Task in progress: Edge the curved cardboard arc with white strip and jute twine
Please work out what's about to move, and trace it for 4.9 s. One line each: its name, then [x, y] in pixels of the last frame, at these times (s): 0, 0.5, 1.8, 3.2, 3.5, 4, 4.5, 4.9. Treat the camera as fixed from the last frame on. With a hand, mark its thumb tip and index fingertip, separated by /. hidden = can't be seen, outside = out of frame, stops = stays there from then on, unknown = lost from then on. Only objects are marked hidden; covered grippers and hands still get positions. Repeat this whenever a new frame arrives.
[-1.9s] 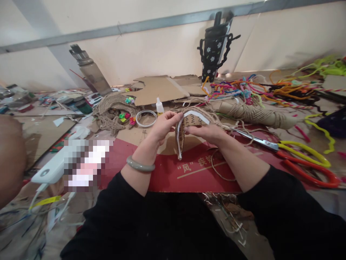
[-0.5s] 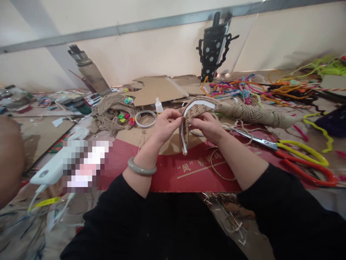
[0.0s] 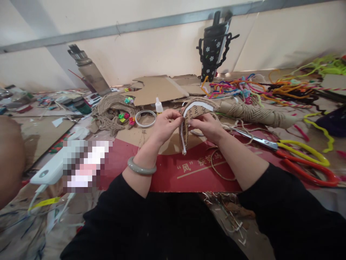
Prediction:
left hand: [182, 118]/[181, 120] [183, 118]/[182, 118] [181, 120]/[181, 120] [182, 120]/[182, 122] [182, 120]/[181, 122] [181, 115]/[179, 118] [185, 117]/[180, 112] [188, 116]/[182, 111]

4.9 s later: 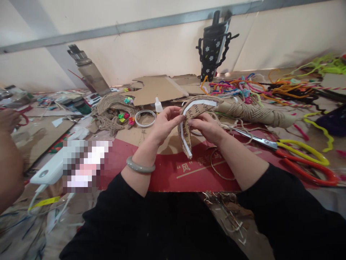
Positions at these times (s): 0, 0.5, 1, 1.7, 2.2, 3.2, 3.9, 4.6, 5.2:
curved cardboard arc with white strip and twine edging: [189, 113] [185, 118] [184, 121] [183, 122] [184, 125] [184, 128] [181, 126] [184, 120] [184, 119]
left hand: [187, 116]/[182, 111] [182, 113]/[180, 114] [180, 118]/[179, 117] [180, 123]/[180, 117] [183, 120]/[181, 117] [185, 118]/[180, 119] [185, 115]/[182, 115] [183, 118]/[183, 117] [183, 115]/[181, 115]
right hand: [187, 124]/[181, 120] [184, 123]/[179, 127] [188, 121]/[187, 127] [186, 121]/[186, 125] [186, 120]/[188, 122] [185, 123]/[182, 116] [185, 118]/[182, 106] [191, 110]/[190, 96] [184, 122]/[179, 114]

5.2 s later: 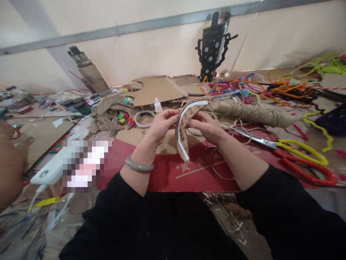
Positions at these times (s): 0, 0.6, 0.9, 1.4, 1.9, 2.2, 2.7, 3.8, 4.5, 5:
curved cardboard arc with white strip and twine edging: [183, 119] [185, 116] [186, 114] [187, 114] [187, 112] [189, 111] [189, 110] [189, 113] stops
right hand: [184, 122]/[178, 115] [186, 121]/[180, 111] [188, 119]/[182, 107] [184, 122]/[181, 116] [188, 115]/[188, 120] [187, 116]/[185, 119] [187, 116]/[186, 121] [183, 120]/[186, 128] stops

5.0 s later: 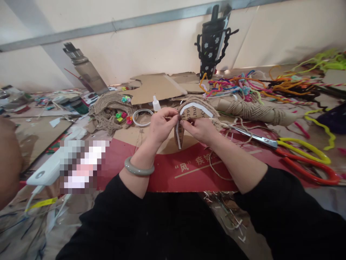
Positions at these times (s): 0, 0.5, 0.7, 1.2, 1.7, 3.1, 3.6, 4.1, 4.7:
curved cardboard arc with white strip and twine edging: [187, 112] [188, 110] [188, 109] [195, 108] [194, 108] [186, 103] [185, 100] [192, 109] [194, 111]
left hand: [178, 116]/[179, 116] [178, 114]/[176, 111] [179, 112]/[177, 111] [185, 118]/[183, 117] [186, 116]/[183, 119] [177, 109]/[177, 112] [175, 107]/[176, 108] [176, 109]/[175, 107] [180, 115]/[183, 112]
right hand: [181, 121]/[183, 128] [183, 119]/[187, 127] [184, 116]/[184, 121] [187, 113]/[187, 116] [187, 113]/[187, 116] unknown

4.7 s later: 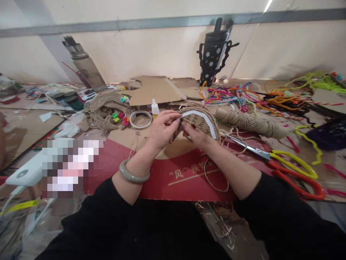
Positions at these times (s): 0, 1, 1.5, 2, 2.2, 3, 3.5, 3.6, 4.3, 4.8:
right hand: [180, 121]/[184, 127] [179, 122]/[183, 130] [179, 122]/[186, 132] [180, 122]/[186, 134] [179, 121]/[185, 132] [180, 121]/[185, 132] [181, 121]/[186, 133] [181, 121]/[186, 133] [181, 122]/[185, 132] [181, 127]/[181, 132]

